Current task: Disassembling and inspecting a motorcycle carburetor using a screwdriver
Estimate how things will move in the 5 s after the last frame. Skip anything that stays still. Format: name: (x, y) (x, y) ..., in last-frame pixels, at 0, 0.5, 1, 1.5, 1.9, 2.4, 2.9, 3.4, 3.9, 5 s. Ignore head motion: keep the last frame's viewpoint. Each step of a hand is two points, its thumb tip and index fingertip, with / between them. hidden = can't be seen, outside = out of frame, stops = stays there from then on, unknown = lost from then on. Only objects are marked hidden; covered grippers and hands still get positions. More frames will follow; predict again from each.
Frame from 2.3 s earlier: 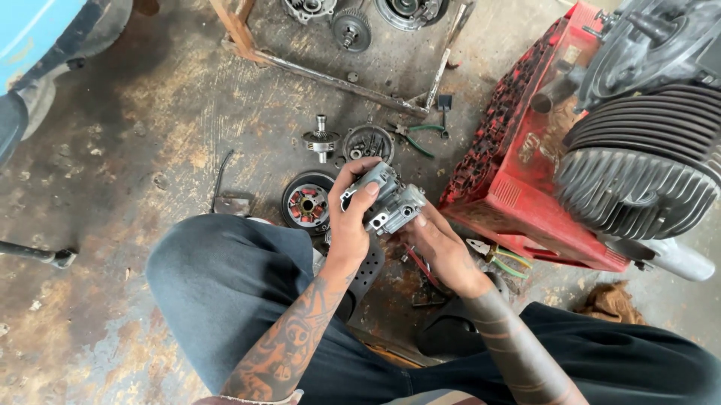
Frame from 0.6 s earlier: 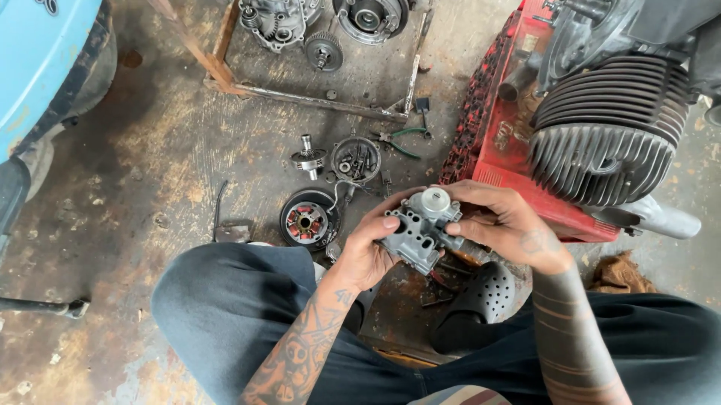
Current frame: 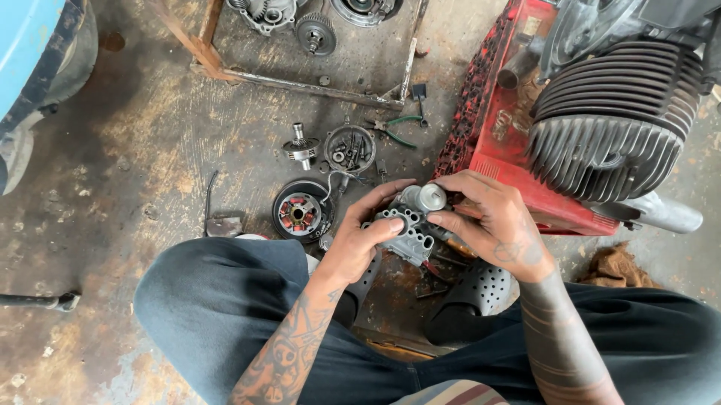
grey metal carburetor body: (410, 223) (404, 217) (405, 220) (403, 220) (403, 219) (401, 219) (409, 209) (421, 249) (403, 240) (399, 225)
left hand: (400, 229)/(411, 184) (378, 214)/(395, 175) (386, 223)/(402, 178) (381, 221)/(400, 176) (378, 217)/(400, 174) (373, 216)/(398, 175) (381, 218)/(391, 165) (387, 208)/(436, 219) (404, 249)/(415, 200) (423, 248)/(400, 182)
right hand: (432, 223)/(433, 190) (438, 216)/(438, 192) (436, 219)/(443, 197) (436, 217)/(441, 198) (435, 217)/(443, 198) (433, 220)/(439, 197) (405, 249)/(419, 176) (428, 286)/(410, 210) (452, 247)/(436, 214) (441, 211)/(439, 224)

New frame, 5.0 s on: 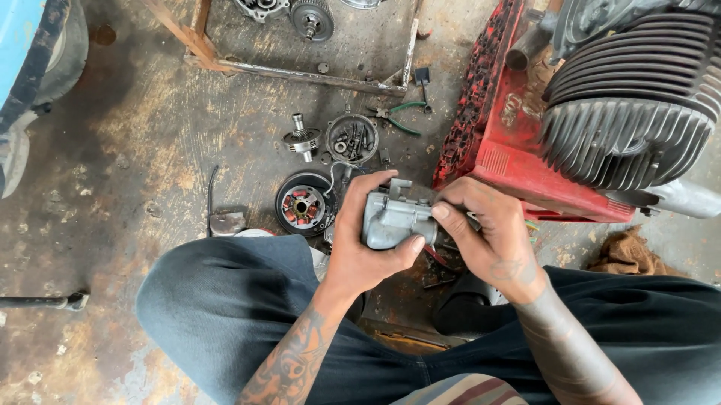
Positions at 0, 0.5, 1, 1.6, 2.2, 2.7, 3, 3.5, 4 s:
grey metal carburetor body: (398, 219) (371, 200) (349, 195) (319, 171) (320, 182) (325, 184) (326, 183) (326, 184) (334, 191)
flat screwdriver with amber handle: (459, 238) (459, 238) (454, 236) (418, 175) (311, 247) (311, 245) (324, 238) (326, 244) (359, 242)
left hand: (423, 242)/(397, 175) (365, 183)/(370, 161) (327, 165)/(348, 175) (336, 165)/(304, 141) (325, 180)/(308, 149) (331, 183)/(313, 151) (333, 185)/(315, 152) (335, 186)/(314, 151) (346, 192)/(329, 158)
right hand: (441, 203)/(439, 217) (453, 201)/(456, 193) (471, 247)/(471, 238) (443, 196)/(441, 171) (457, 196)/(440, 171) (456, 199)/(438, 174) (464, 200)/(445, 174) (462, 203)/(440, 179) (456, 220)/(442, 195)

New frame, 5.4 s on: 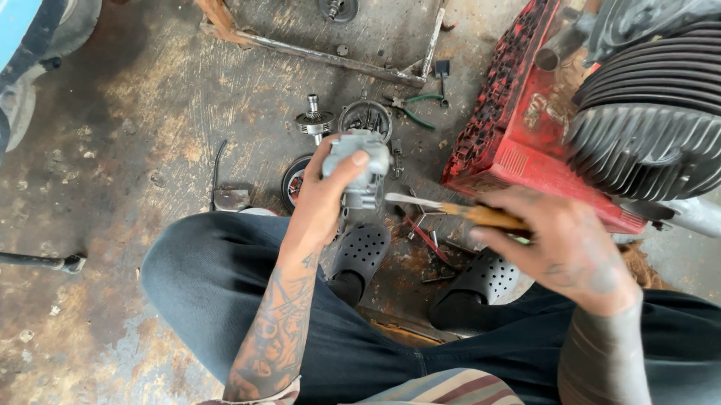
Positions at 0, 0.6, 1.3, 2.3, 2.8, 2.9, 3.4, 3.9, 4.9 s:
grey metal carburetor body: (358, 166) (401, 197) (404, 198) (405, 215) (383, 195) (353, 183) (104, 180) (240, 188) (362, 194)
flat screwdriver with amber handle: (464, 211) (459, 179) (472, 174) (475, 181) (473, 186) (454, 192) (428, 256) (418, 253) (432, 231)
left hand: (363, 166)/(356, 137) (416, 204)/(392, 152) (415, 206)/(395, 153) (379, 168)/(424, 196) (357, 156)/(387, 166) (317, 154)/(354, 156) (51, 177)/(112, 131) (229, 185)/(235, 177) (348, 202)/(355, 182)
right hand: (482, 234)/(485, 199) (427, 207)/(431, 196) (430, 212)/(434, 202) (429, 203)/(435, 184) (447, 184)/(435, 179) (440, 191)/(429, 188) (432, 263)/(433, 250) (438, 266)/(440, 257) (447, 258)/(452, 247)

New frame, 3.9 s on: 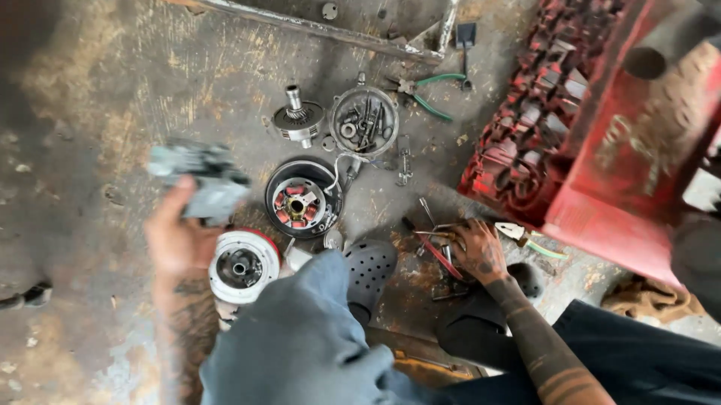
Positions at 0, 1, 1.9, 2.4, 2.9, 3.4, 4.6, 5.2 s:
grey metal carburetor body: (201, 180) (367, 172) (360, 188) (347, 197) (393, 200) (415, 197) (408, 194) (399, 185)
flat screwdriver with amber handle: (434, 241) (457, 219) (458, 219) (458, 216) (459, 219) stops
carburetor throttle slide with rod and cover: (403, 161) (403, 161) (403, 161) (403, 161) (403, 161) (403, 161) (424, 148) (431, 139)
left hand: (183, 182)/(192, 161) (350, 185)/(356, 153) (344, 209)/(347, 169) (325, 221)/(348, 193) (395, 220)/(388, 180) (409, 217)/(405, 178) (402, 212)/(407, 169) (403, 196)/(406, 158)
right hand: (451, 243)/(454, 231) (460, 231)/(468, 219) (460, 227)/(466, 217) (460, 225)/(467, 214) (426, 203)/(434, 175) (403, 203)/(411, 178) (427, 150)/(442, 147) (436, 146)/(447, 148)

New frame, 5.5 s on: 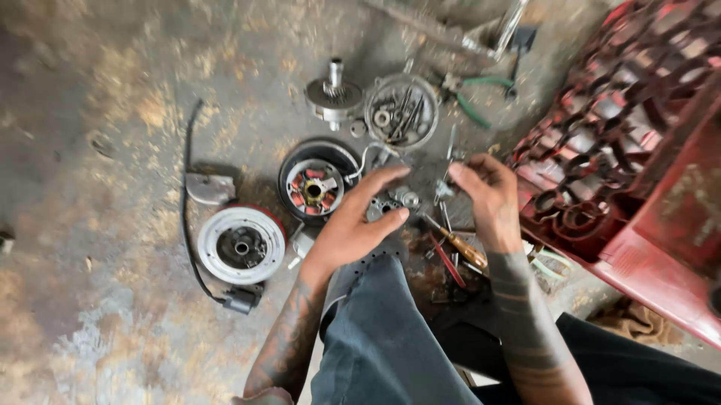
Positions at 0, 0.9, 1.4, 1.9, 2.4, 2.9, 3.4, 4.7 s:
carburetor throttle slide with rod and cover: (449, 169) hidden hidden hidden hidden hidden outside outside

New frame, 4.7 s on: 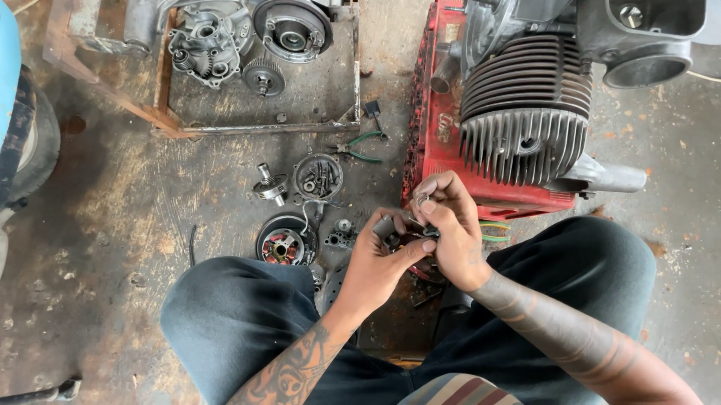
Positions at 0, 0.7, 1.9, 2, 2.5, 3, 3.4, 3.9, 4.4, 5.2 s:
carburetor throttle slide with rod and cover: (406, 230) (403, 223) (351, 192) (357, 190) (365, 203) (376, 201) (397, 203) hidden hidden (361, 180)
left hand: (432, 242)/(405, 236) (429, 233)/(403, 228) (368, 192)/(350, 191) (374, 193)/(356, 191) (382, 212)/(366, 205) (380, 210)/(373, 199) (392, 212)/(392, 199) (375, 203)/(371, 187) (375, 198)/(372, 187) (361, 179)/(350, 170)
right hand: (425, 203)/(423, 195) (430, 197)/(421, 189) (444, 212)/(441, 217) (415, 208)/(419, 209) (414, 220)/(405, 205) (391, 182)/(388, 187) (397, 204)/(396, 201) (415, 210)/(414, 208) (402, 211)/(403, 209) (377, 189)/(376, 187)

